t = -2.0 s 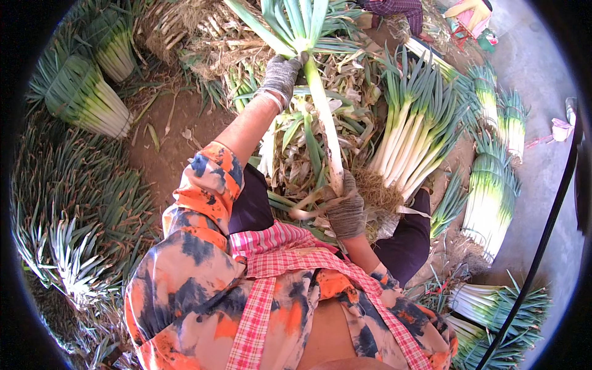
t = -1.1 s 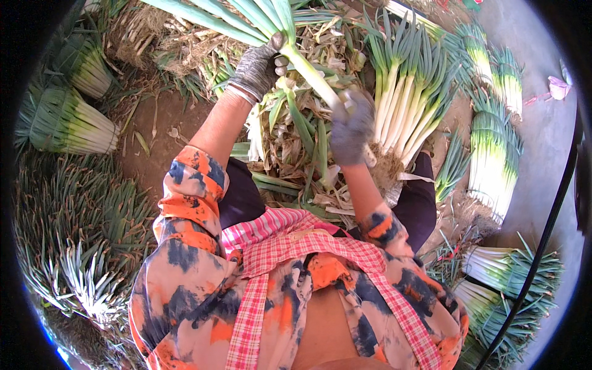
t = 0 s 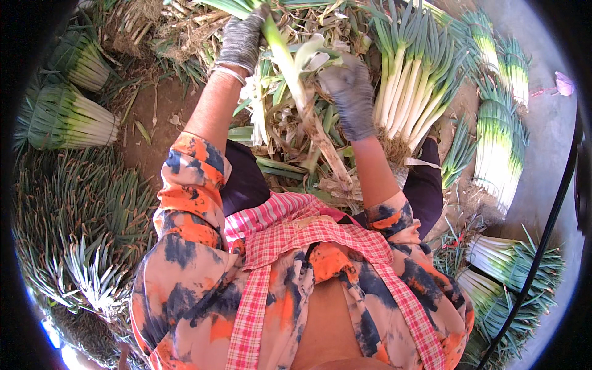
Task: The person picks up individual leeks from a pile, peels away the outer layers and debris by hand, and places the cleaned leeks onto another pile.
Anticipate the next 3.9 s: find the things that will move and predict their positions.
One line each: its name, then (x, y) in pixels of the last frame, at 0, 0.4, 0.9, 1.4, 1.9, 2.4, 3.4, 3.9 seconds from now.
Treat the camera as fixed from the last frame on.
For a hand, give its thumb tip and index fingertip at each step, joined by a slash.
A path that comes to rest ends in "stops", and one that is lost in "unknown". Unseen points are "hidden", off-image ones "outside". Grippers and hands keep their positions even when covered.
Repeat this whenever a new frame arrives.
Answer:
leek with long white stalk: (287, 65) (268, 61) (237, 82) (235, 90) (241, 64) (345, 34) (442, 111) (433, 107)
left hand: (260, 13)/(263, 11) (227, 6)/(236, 9) (173, 17)/(181, 17) (159, 37)/(169, 30) (193, 15)/(201, 15) (343, 49)/(355, 60) (315, 192)/(311, 189) (335, 190)/(333, 181)
right hand: (327, 70)/(335, 62) (311, 108)/(314, 95) (358, 191)/(353, 179) (311, 162)/(302, 149) (308, 150)/(314, 114) (338, 130)/(358, 106) (416, 133)/(433, 129) (404, 126)/(415, 126)

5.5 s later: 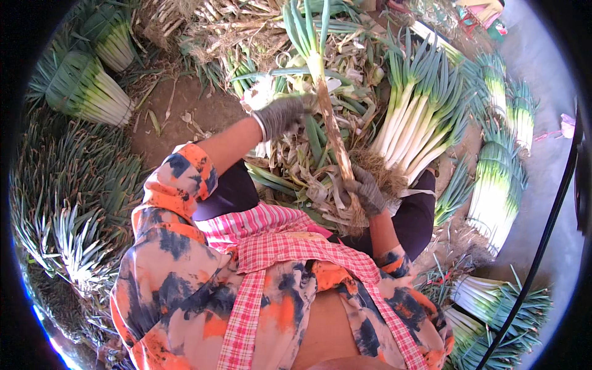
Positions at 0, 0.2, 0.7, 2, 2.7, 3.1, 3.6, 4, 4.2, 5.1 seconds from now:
slightly curved leek: (321, 91) (308, 86) (325, 58) (310, 78) (286, 82) (260, 75) (276, 66) (279, 67) (268, 76) (270, 70)
left hand: (314, 103)/(315, 108) (295, 43)/(301, 47) (335, 154)/(333, 152) (294, 46)/(299, 53) (259, 22)/(269, 28) (208, 18)/(225, 19) (256, 23)/(258, 27) (256, 21)/(260, 26) (220, 17)/(232, 17) (227, 16)/(242, 18)
right hand: (346, 184)/(338, 174) (340, 195)/(333, 180) (344, 146)/(345, 133) (332, 104)/(334, 102) (308, 124)/(302, 116) (348, 203)/(343, 197) (300, 100)/(308, 96) (318, 94)/(322, 93) (333, 120)/(339, 116) (301, 99)/(307, 97)

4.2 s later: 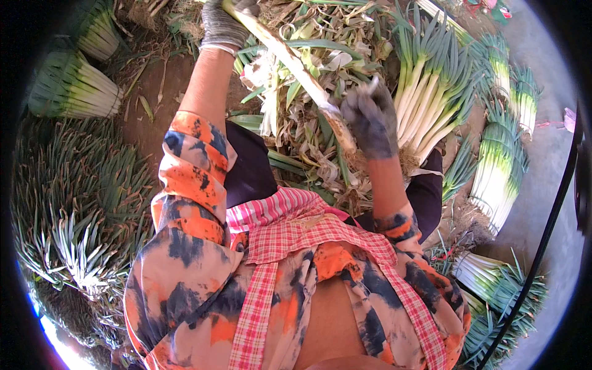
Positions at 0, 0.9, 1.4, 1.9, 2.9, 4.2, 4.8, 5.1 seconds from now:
slightly curved leek: (280, 51) (284, 45) (286, 50) (280, 59) (322, 29) (293, 66) (415, 55) (451, 109)
left hand: outside outside outside outside (266, 7)/(267, 8) outside/(270, 2) (362, 69)/(367, 58) (347, 95)/(349, 86)
right hand: (359, 103)/(363, 98) (319, 76)/(325, 75) (362, 78)/(357, 75) (366, 184)/(367, 177) (351, 126)/(349, 113) (346, 129)/(347, 119) (388, 132)/(404, 120) (430, 139)/(434, 140)

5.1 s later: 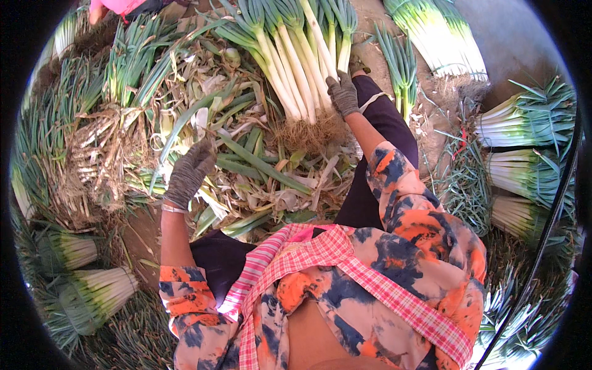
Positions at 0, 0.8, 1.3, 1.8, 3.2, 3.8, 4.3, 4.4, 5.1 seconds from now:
slightly curved leek: (317, 35) (329, 51) (321, 53) hidden hidden hidden hidden hidden hidden
leek with dry brown outer skin: hidden hidden hidden hidden (169, 142) (150, 130) (150, 168) (151, 157) (161, 172)
left hand: (212, 160)/(209, 147) (217, 175)/(218, 160) (226, 173)/(223, 157) (194, 164)/(190, 157) (200, 173)/(207, 150) (255, 206)/(258, 193) (124, 167)/(132, 162) (151, 157)/(153, 155) (113, 169)/(121, 161)
right hand: (327, 81)/(335, 75) (331, 88)/(334, 81) (329, 95)/(331, 88) (330, 103)/(334, 88) (251, 208)/(238, 186) (232, 167)/(231, 154) (240, 196)/(234, 178) (236, 191)/(232, 175) (252, 191)/(251, 177)

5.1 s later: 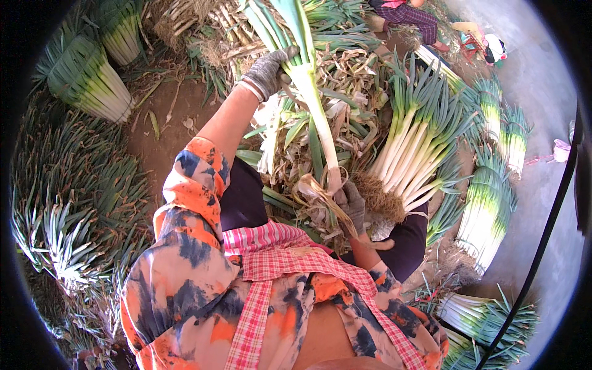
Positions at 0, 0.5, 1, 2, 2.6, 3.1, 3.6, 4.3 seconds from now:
leek with dry brown outer skin: (313, 100) (302, 105) (295, 104) (313, 77) (263, 103) (290, 92) (281, 74) (443, 148)
left hand: (295, 49)/(299, 54) (287, 52)/(290, 55) (254, 34)/(259, 40) (299, 45)/(309, 48) (220, 38)/(226, 46) (245, 37)/(254, 44) (275, 53)/(272, 48) (343, 99)/(341, 102)
right hand: (336, 186)/(340, 178) (335, 107)/(336, 103) (338, 194)/(343, 178) (342, 184)/(328, 170) (346, 235)/(341, 229) (327, 163)/(339, 144) (296, 123)/(301, 111) (414, 179)/(428, 176)

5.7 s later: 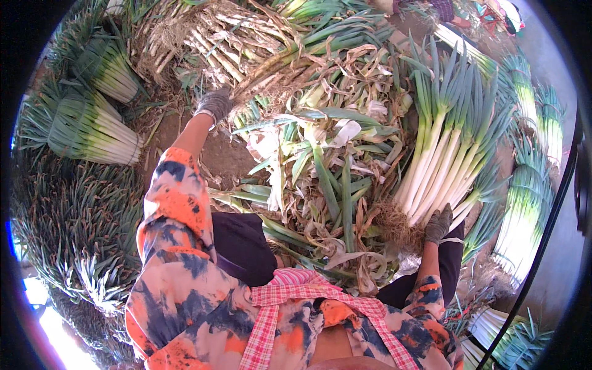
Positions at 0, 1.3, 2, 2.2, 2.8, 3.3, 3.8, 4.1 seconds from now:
leek with fanned green leaves: (282, 57) (322, 149) (310, 143) (330, 154) (329, 170) (287, 138) (301, 111) (313, 109)
left hand: (232, 98)/(227, 89) (316, 99)/(318, 111) (278, 90)/(295, 93) (310, 105)/(315, 109) (300, 123)/(316, 121) (243, 63)/(258, 74) (265, 76)/(276, 81) (286, 98)/(293, 84)
right hand: (439, 211)/(450, 205) (333, 257)/(346, 235) (365, 236)/(364, 221) (357, 187)/(365, 175) (342, 164)/(342, 155) (361, 254)/(360, 247) (345, 225)/(356, 199) (353, 217)/(368, 193)

